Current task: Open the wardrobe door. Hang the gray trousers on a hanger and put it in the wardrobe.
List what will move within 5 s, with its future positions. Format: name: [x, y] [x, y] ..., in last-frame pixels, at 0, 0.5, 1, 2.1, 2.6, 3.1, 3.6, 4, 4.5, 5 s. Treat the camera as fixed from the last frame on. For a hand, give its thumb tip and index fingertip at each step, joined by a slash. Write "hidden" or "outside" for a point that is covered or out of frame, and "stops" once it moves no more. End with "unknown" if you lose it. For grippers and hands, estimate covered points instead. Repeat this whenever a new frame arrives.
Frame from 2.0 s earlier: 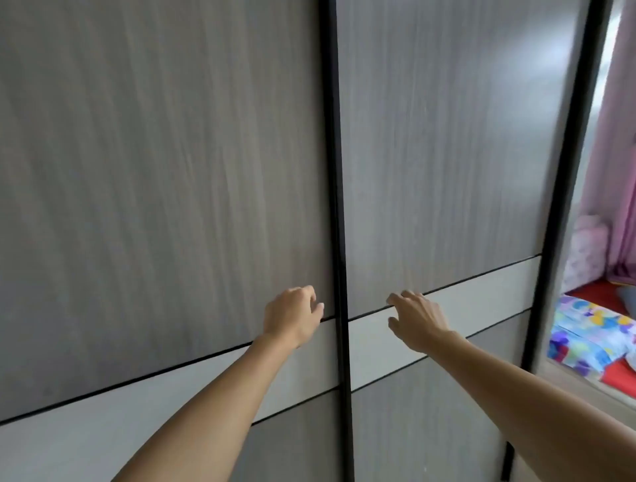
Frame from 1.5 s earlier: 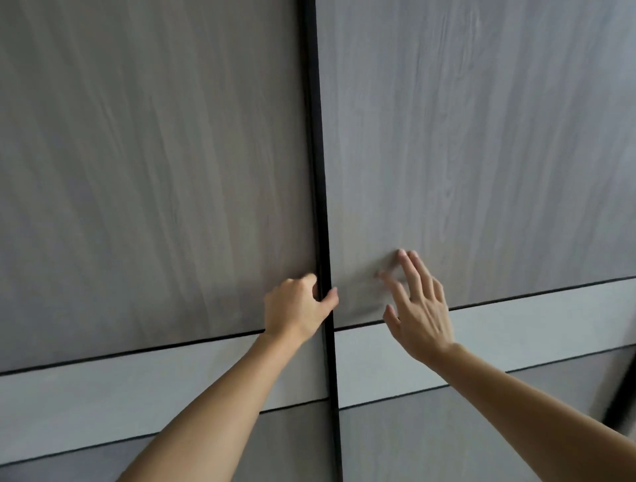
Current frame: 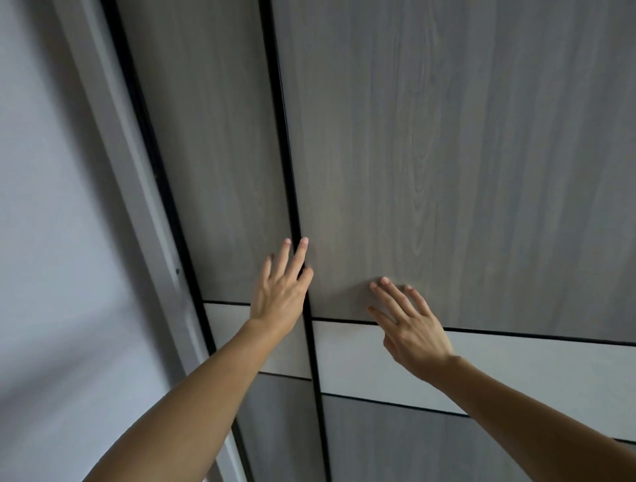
gray sliding wardrobe door: [472, 219] [356, 216] [312, 216] [484, 278] hidden hidden hidden hidden hidden hidden
left hand: [289, 295]/[299, 275] [213, 291]/[220, 272] [183, 290]/[186, 265] outside unknown
right hand: [394, 336]/[376, 309] [310, 324]/[294, 301] [268, 321]/[252, 299] outside unknown

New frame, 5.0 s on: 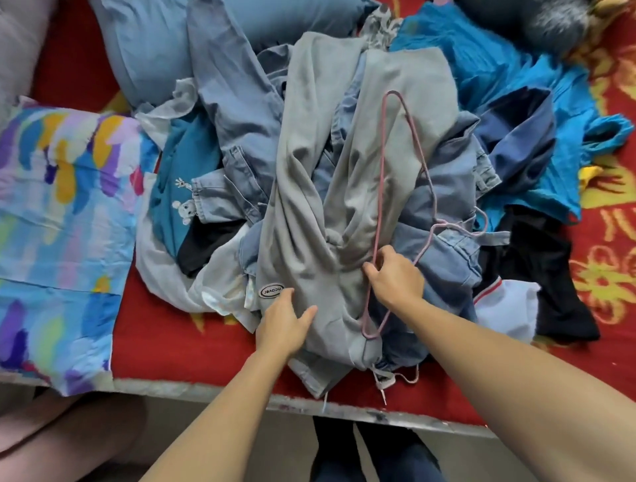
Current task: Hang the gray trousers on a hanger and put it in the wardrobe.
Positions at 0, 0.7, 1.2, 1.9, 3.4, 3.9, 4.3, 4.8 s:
gray trousers: [333, 224] [333, 200] [343, 214] [345, 212] hidden outside [381, 342] [386, 313]
pink wire hanger: [409, 219] [464, 188] [464, 188] [464, 188] [464, 188] [464, 188] [464, 188] [442, 214]
left hand: [315, 306]/[295, 293] [291, 207]/[290, 214] [390, 343]/[338, 280] [293, 316]/[310, 283] unknown
right hand: [366, 260]/[380, 264] [377, 266]/[377, 245] [408, 244]/[404, 248] [393, 312]/[411, 245] unknown

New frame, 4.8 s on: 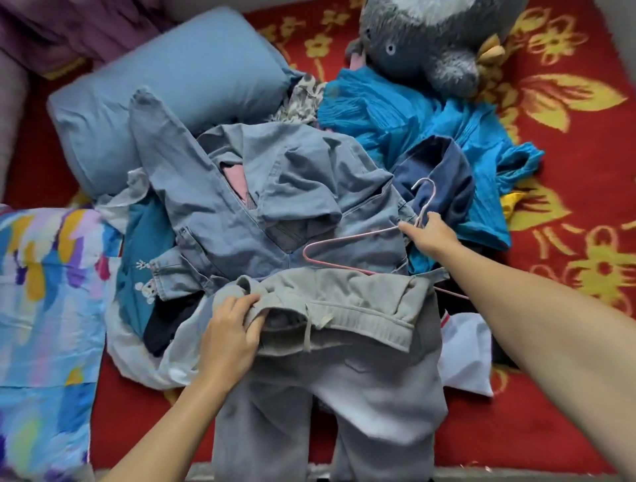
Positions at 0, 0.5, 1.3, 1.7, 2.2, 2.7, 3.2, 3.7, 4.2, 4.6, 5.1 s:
gray trousers: [333, 373] [315, 386] [268, 470] [286, 429] [304, 420] [279, 458] outside hidden hidden hidden hidden
pink wire hanger: [397, 248] [373, 245] [316, 297] [299, 257] [299, 273] [297, 257] [178, 274] outside hidden hidden hidden
left hand: [262, 315]/[259, 299] [228, 275]/[231, 286] [217, 301]/[204, 329] [205, 293]/[192, 314] [198, 324]/[218, 304] [203, 305]/[220, 297] outside unknown
right hand: [396, 223]/[419, 230] [369, 217]/[377, 245] [283, 305]/[289, 287] [320, 353]/[339, 315] [458, 286]/[451, 284] [315, 294]/[324, 260] [65, 406]/[92, 431] unknown

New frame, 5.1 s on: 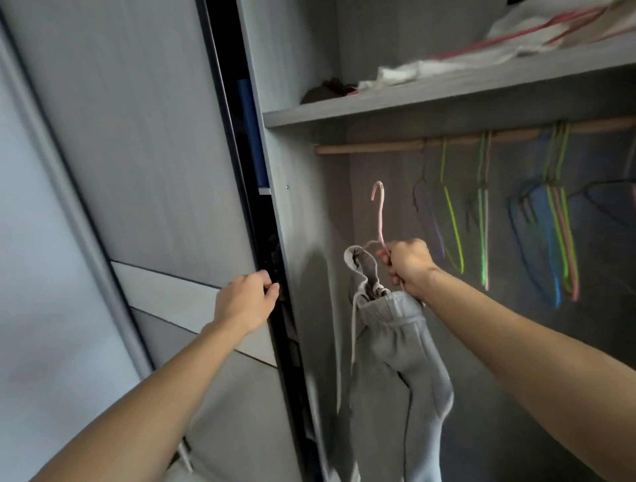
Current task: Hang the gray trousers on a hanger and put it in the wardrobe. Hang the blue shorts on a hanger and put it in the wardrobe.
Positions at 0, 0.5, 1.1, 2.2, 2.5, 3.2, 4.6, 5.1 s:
gray trousers: [396, 378] [311, 288] [304, 283] [359, 386] stops
pink wire hanger: [381, 250] [315, 176] [303, 188] hidden hidden hidden hidden hidden
left hand: [275, 280]/[269, 287] [257, 236]/[235, 253] [254, 236]/[236, 257] outside unknown
right hand: [389, 252]/[378, 255] [336, 173]/[328, 175] [321, 191]/[311, 195] outside unknown

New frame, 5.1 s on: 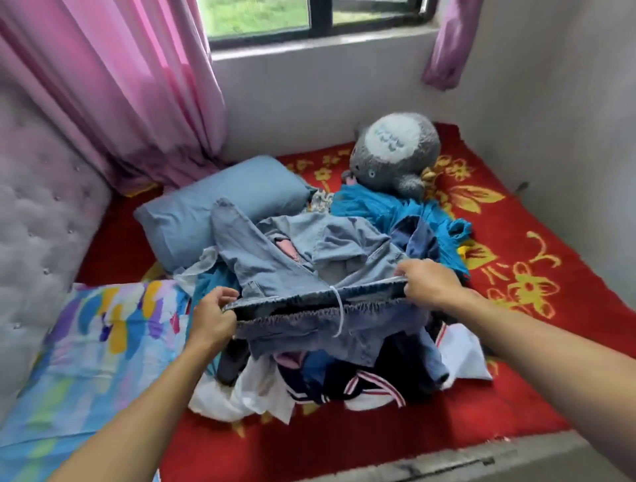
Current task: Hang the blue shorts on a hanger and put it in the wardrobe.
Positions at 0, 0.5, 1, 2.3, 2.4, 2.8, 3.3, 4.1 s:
blue denim shorts: [323, 303] [311, 156] [291, 266] hidden hidden hidden hidden hidden
left hand: [228, 317]/[238, 300] outside [115, 139]/[116, 131] unknown
right hand: [411, 283]/[396, 280] outside [431, 92]/[408, 85] unknown

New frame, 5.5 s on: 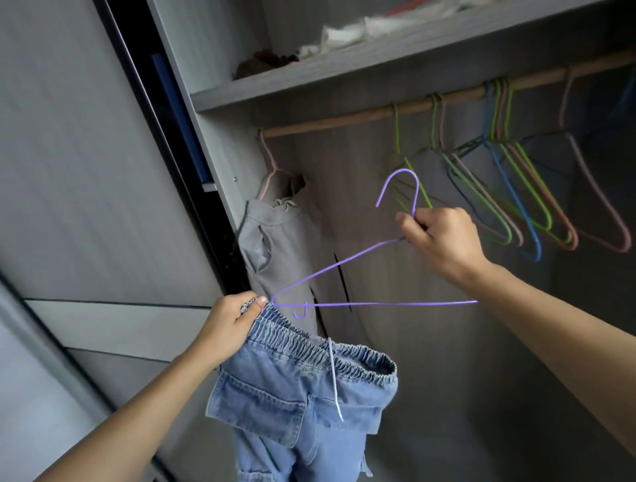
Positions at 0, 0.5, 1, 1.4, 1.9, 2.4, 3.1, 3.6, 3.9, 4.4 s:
blue denim shorts: [303, 398] [311, 404] [298, 401] [284, 396] [315, 413] [315, 413] [309, 421] [310, 420] [325, 407] [360, 372]
purple wire hanger: [393, 270] [375, 273] [345, 301] [331, 263] [330, 313] [346, 304] [326, 286] [331, 285] [334, 263] [344, 224]
left hand: [263, 298]/[256, 319] [277, 288]/[266, 311] [276, 277]/[262, 291] [263, 259]/[246, 286] [258, 308]/[242, 322] [265, 290]/[250, 312] [226, 293]/[206, 326] [251, 285]/[257, 301] [274, 273]/[278, 260] [285, 273]/[286, 263]
right hand: [402, 213]/[423, 243] [371, 219]/[399, 244] [344, 251]/[357, 260] [374, 404]/[378, 384] [449, 339]/[443, 339] [375, 294]/[399, 324] [353, 272]/[363, 298] [356, 278]/[364, 288] [358, 256]/[349, 265] [363, 218]/[345, 216]

